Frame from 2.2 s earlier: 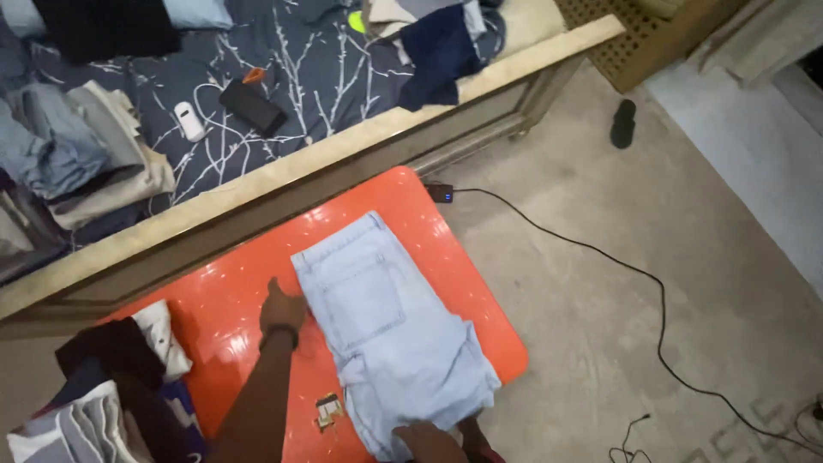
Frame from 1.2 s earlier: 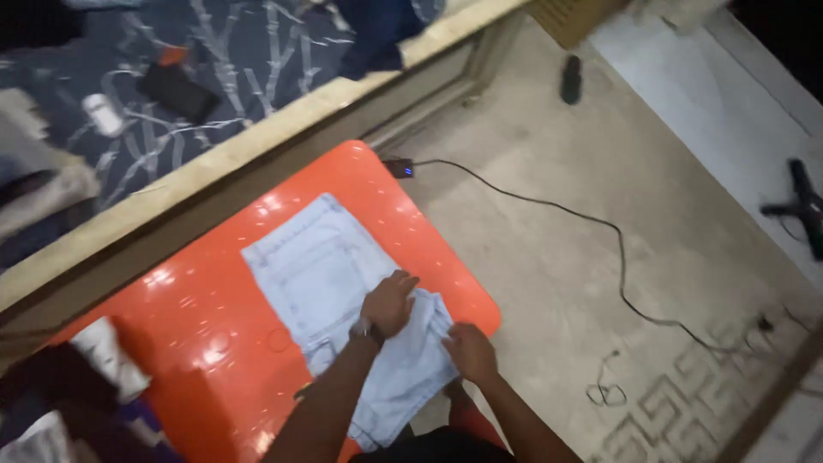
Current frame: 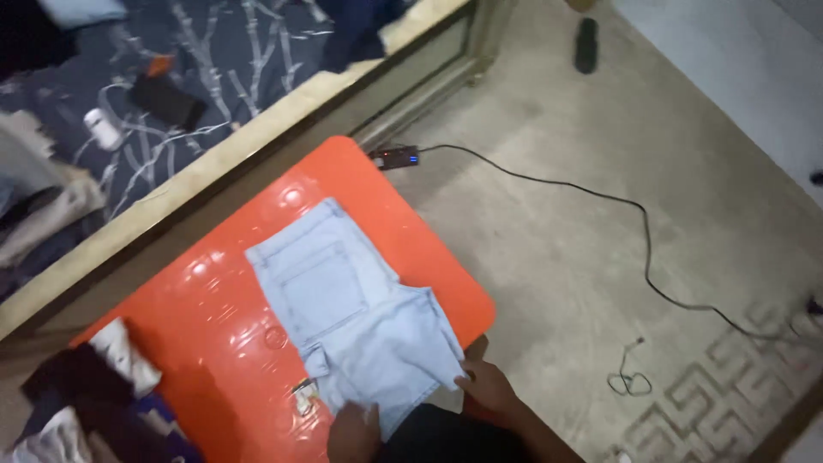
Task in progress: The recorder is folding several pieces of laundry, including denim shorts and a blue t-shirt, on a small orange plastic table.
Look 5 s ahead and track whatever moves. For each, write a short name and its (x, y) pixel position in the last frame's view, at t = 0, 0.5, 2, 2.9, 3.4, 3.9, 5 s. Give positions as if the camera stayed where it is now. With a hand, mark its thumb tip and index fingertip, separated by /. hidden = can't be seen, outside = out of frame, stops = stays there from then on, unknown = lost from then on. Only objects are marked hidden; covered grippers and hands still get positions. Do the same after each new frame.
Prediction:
light blue denim shorts: (358, 319) (355, 319) (372, 322) (368, 318) (349, 312) (358, 310) (323, 296)
left hand: (375, 407)/(360, 415) (353, 420)/(335, 420) (352, 185)/(337, 191) (339, 205)/(326, 194) (340, 395)/(338, 385) (375, 422)/(359, 440) (307, 392)/(291, 364)
right hand: (454, 373)/(460, 364) (459, 364)/(460, 359) (462, 380)/(467, 394) (483, 367)/(486, 372) (435, 374)/(423, 339) (452, 364)/(461, 371) (415, 286)/(411, 276)

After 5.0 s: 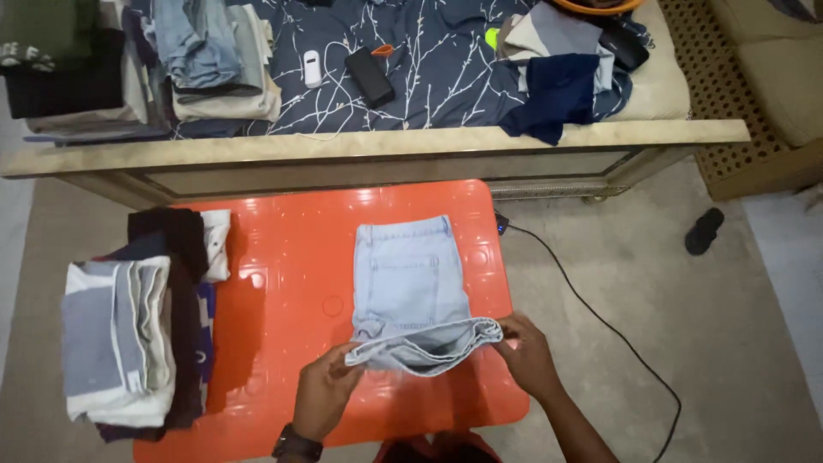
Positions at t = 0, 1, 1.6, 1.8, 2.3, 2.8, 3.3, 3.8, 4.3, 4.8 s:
light blue denim shorts: (414, 302) (406, 265) (409, 261) (411, 257) (412, 257) (411, 256) (411, 266) (411, 220) (408, 292) (408, 279)
left hand: (362, 372)/(361, 341) (355, 229)/(345, 232) (401, 246)/(386, 216) (401, 247)/(385, 219) (404, 252)/(393, 224) (398, 243)/(388, 216) (363, 244)/(340, 235) (369, 219)/(357, 207) (359, 352)/(364, 326) (400, 258)/(394, 231)
right hand: (490, 341)/(489, 331) (452, 218)/(463, 217) (405, 266)/(419, 233) (408, 252)/(424, 217) (411, 265)/(418, 235) (415, 242)/(425, 210) (455, 243)/(473, 234) (452, 220)/(450, 209) (475, 342)/(458, 329) (409, 270)/(412, 241)

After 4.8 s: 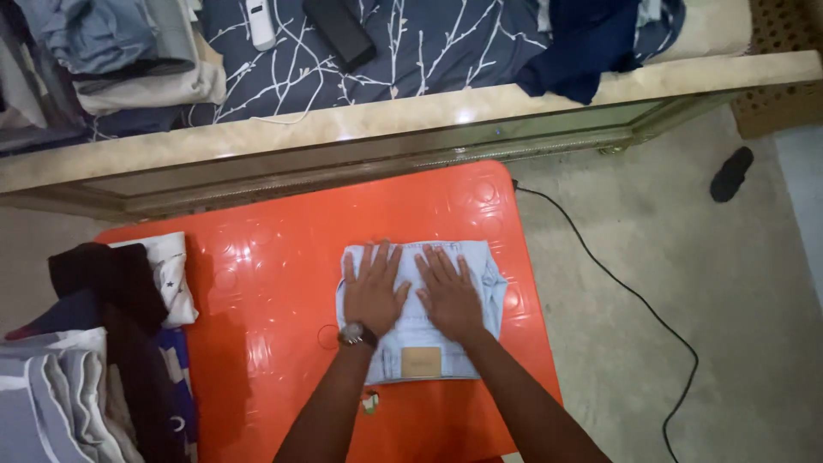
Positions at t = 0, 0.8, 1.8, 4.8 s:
left hand: (408, 285)/(397, 251) (388, 296)/(355, 261) (372, 320)/(324, 295) unknown
right hand: (419, 294)/(420, 258) (416, 306)/(431, 259) (478, 308)/(513, 286) unknown

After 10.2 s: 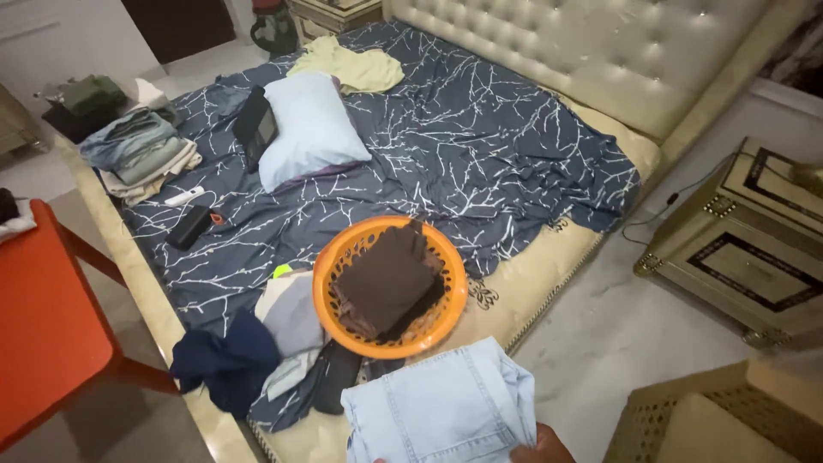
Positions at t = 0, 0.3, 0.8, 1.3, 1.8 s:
light blue denim shorts: (440, 412) (434, 351) (411, 310) (392, 274) (396, 255)
right hand: (522, 450)/(499, 426) (505, 381)/(490, 359) (468, 311)/(457, 295) (438, 256)/(435, 239) (407, 260)/(398, 238)

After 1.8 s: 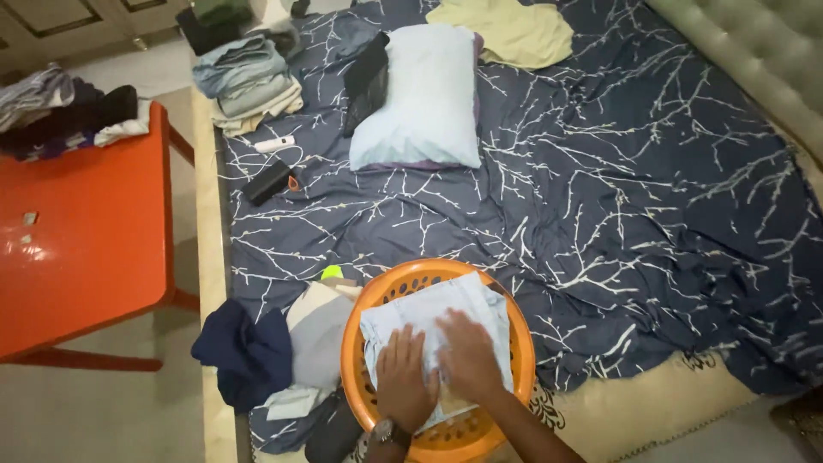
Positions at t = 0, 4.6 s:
light blue denim shorts: (435, 345) (402, 424)
navy blue t-shirt: (244, 352) outside
left hand: (429, 370)/(411, 333) outside
right hand: (448, 351)/(450, 317) outside

